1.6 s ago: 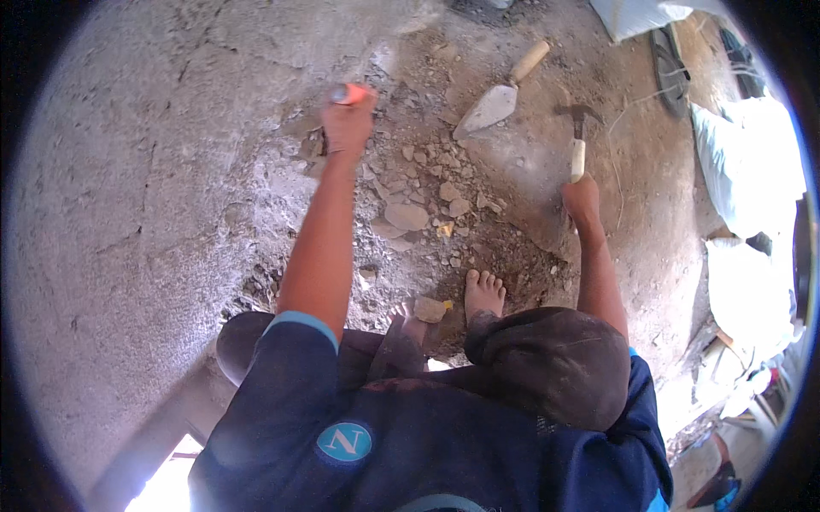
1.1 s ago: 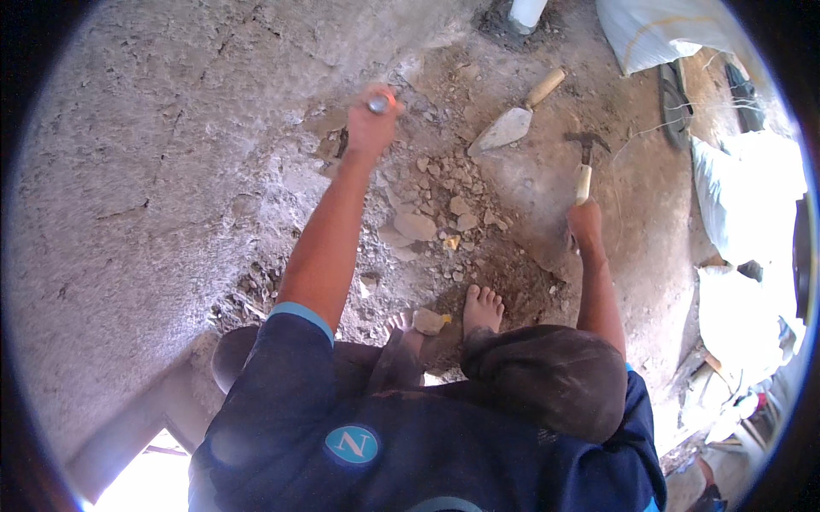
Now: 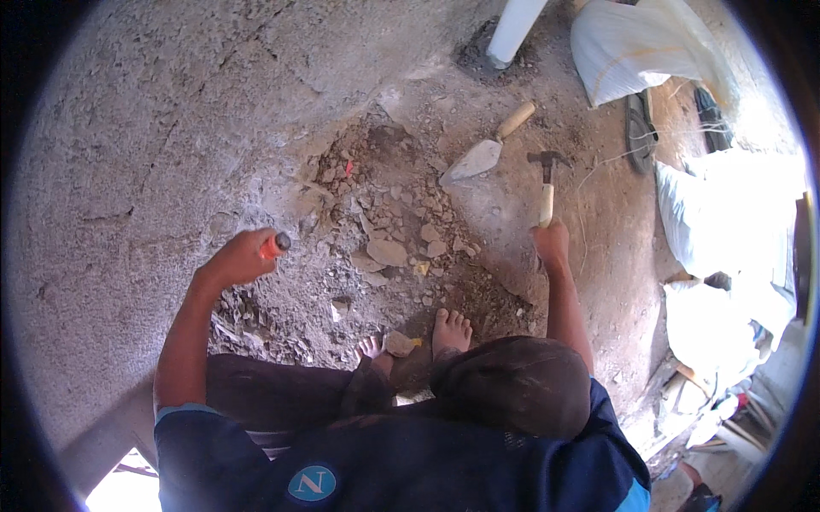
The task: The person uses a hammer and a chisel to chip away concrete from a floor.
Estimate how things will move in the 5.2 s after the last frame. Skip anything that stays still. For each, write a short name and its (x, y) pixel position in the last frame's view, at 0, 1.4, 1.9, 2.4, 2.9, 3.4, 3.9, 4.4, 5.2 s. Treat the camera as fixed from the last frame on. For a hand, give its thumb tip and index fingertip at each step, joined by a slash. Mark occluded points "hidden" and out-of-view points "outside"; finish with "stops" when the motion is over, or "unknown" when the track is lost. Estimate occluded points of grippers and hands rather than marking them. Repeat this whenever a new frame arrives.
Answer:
claw hammer with white handle: (547, 197) (446, 138) (638, 66) outside outside (494, 41) (455, 115) (446, 141) (606, 3)
chisel with orange grip: (272, 247) (252, 262) (246, 273) (247, 274) (247, 279) (243, 285) (242, 278) (244, 280) (235, 289)
left hand: (269, 265)/(269, 250) (253, 297)/(250, 278) (253, 298)/(249, 280) (254, 302)/(249, 285) (255, 302)/(250, 284) (253, 318)/(247, 300) (253, 300)/(248, 284) (255, 308)/(249, 293) (246, 313)/(239, 299)
right hand: (535, 226)/(542, 222) (447, 150)/(460, 143) (530, 53)/(545, 51) outside (522, 11)/(532, 15) (473, 100)/(478, 101) (456, 160)/(462, 153) (454, 180)/(462, 178) (517, 60)/(527, 58)

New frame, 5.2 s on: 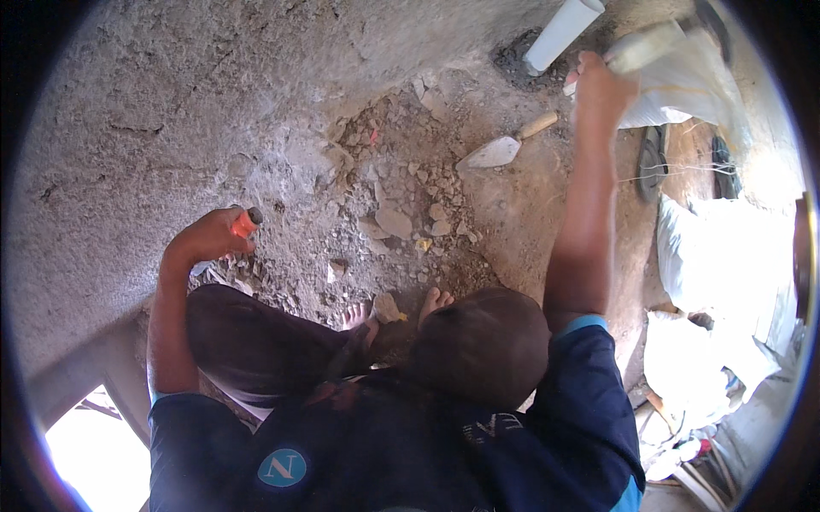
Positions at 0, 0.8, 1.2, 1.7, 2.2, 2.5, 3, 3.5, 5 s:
claw hammer with white handle: (648, 45) (470, 137) (476, 124) (463, 134) (482, 107) (532, 47) (468, 85) (470, 115) (592, 54)
chisel with orange grip: (245, 224) (253, 219) (250, 221) (251, 218) (250, 219) (244, 234) (245, 227) (252, 209) (247, 231)
right hand: (558, 75)/(567, 75) (475, 170)/(487, 160) (465, 155)/(472, 154) (475, 151)/(491, 145) (473, 127)/(484, 120) (503, 106)/(524, 91) (471, 130)/(480, 115) (470, 160)/(484, 150) (537, 87)/(557, 84)

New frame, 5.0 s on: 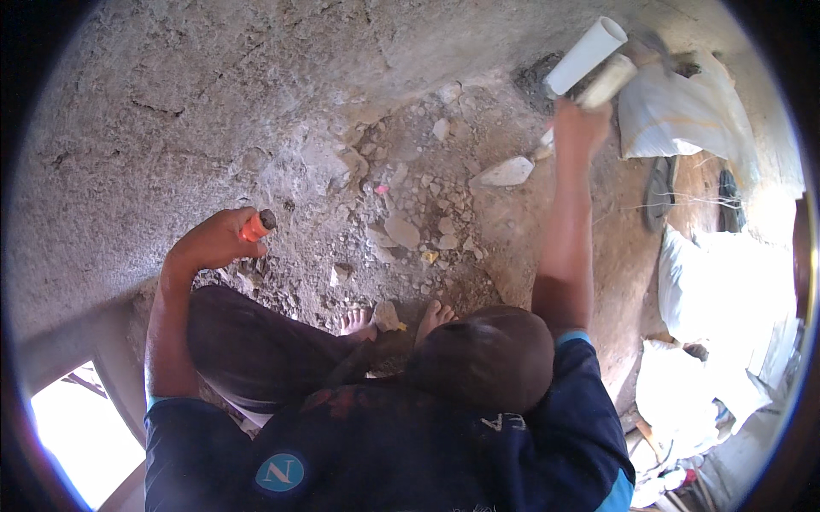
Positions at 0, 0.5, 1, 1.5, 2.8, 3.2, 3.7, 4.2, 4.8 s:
claw hammer with white handle: (610, 78) (487, 143) (479, 154) (503, 140) (545, 100) (510, 128) (516, 126) (515, 135) (536, 113)
chisel with orange grip: (255, 227) (270, 210) (270, 205) (276, 202) (265, 220) (271, 213) (278, 204) (276, 208) (281, 203)
left hand: (263, 251)/(258, 232) (272, 234)/(267, 216) (275, 228)/(269, 211) (276, 228)/(273, 209) (269, 247)/(265, 227) (274, 237)/(270, 219) (280, 229)/(274, 211) stops
right hand: (554, 107)/(573, 105) (487, 179)/(499, 167) (496, 176)/(505, 165) (510, 160)/(523, 148) (519, 137)/(519, 142) (499, 162)/(503, 167) (500, 159)/(502, 165) (500, 171)/(499, 174) (500, 146)/(502, 152)

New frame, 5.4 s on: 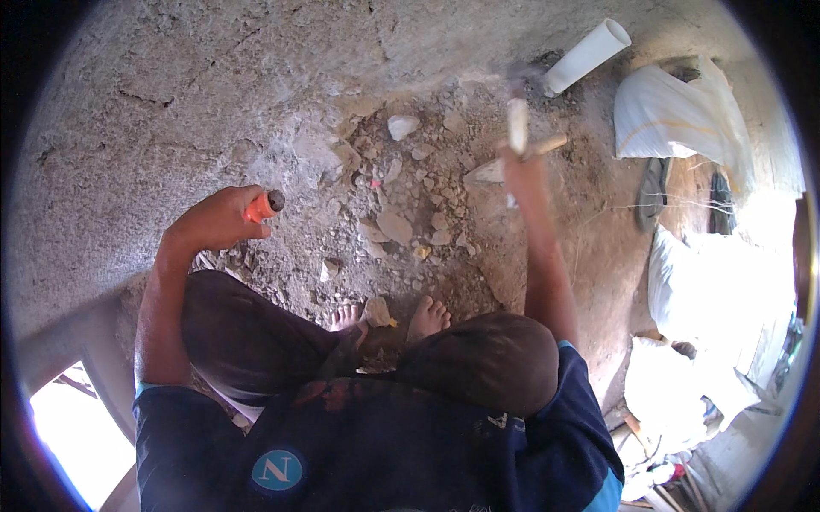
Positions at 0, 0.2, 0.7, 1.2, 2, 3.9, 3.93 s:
claw hammer with white handle: (518, 120) (616, 98) (494, 101) (505, 101) (480, 135) stops
right hand: (502, 151)/(515, 159) (563, 111)/(571, 118) (482, 141)/(488, 141) (486, 137)/(485, 135) (480, 164)/(485, 167) (485, 173)/(493, 180) (481, 175)/(487, 182)

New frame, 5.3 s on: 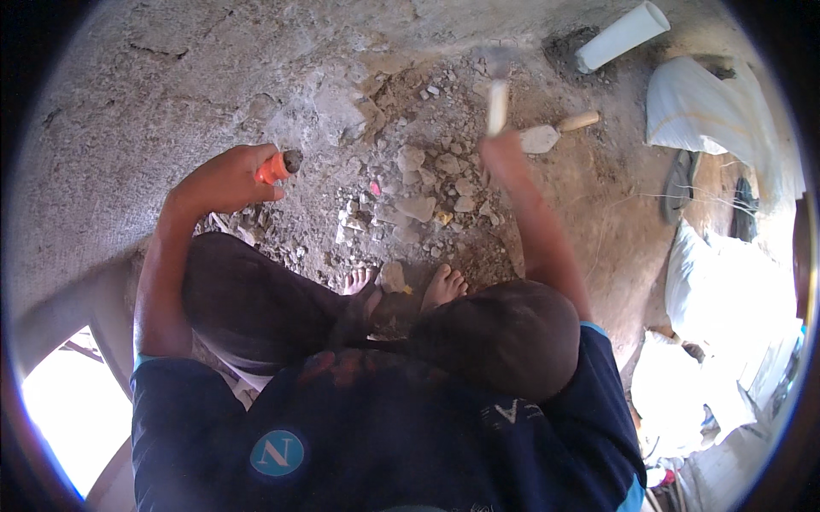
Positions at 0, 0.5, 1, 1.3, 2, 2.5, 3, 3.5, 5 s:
claw hammer with white handle: (497, 102) (516, 92) (503, 95) (463, 175) (531, 138) (502, 142) (476, 149) (482, 144) (501, 164)
chisel with orange grip: (275, 168) (281, 160) (276, 161) (281, 160) (286, 152) (275, 163) (280, 162) (287, 157) (280, 169)
left hand: (276, 197)/(273, 175) (280, 188)/(276, 167) (275, 188)/(272, 163) (280, 186)/(277, 166) (286, 179)/(286, 155) (276, 186)/(273, 164) (278, 191)/(276, 168) (280, 188)/(277, 168) (280, 194)/(277, 170)
right hand: (476, 157)/(482, 162) (480, 141)/(481, 140) (475, 156)/(479, 155) (478, 206)/(484, 202) (503, 188)/(507, 193) (486, 192)/(491, 195) (473, 199)/(479, 199) (481, 190)/(488, 189) (521, 197)/(523, 182)

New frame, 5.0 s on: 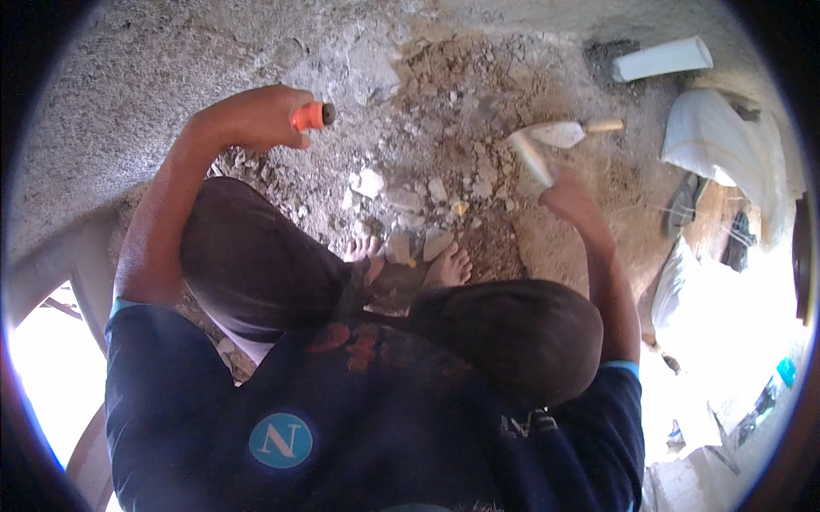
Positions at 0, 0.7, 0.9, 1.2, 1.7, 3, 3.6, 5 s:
claw hammer with white handle: (529, 154) (541, 112) (438, 206) (525, 118) (517, 128) (424, 194) (457, 180) (511, 80)
chisel with orange grip: (309, 116) (312, 110) (320, 104) (307, 109) (316, 106) (310, 108) (312, 111) (307, 104)
right hand: (544, 190)/(546, 175) (501, 166)/(505, 164) (466, 224)/(464, 218) (503, 170)/(508, 169) (499, 173)/(505, 168) (453, 216)/(455, 207) (478, 210)/(479, 202) (496, 127)/(499, 124)

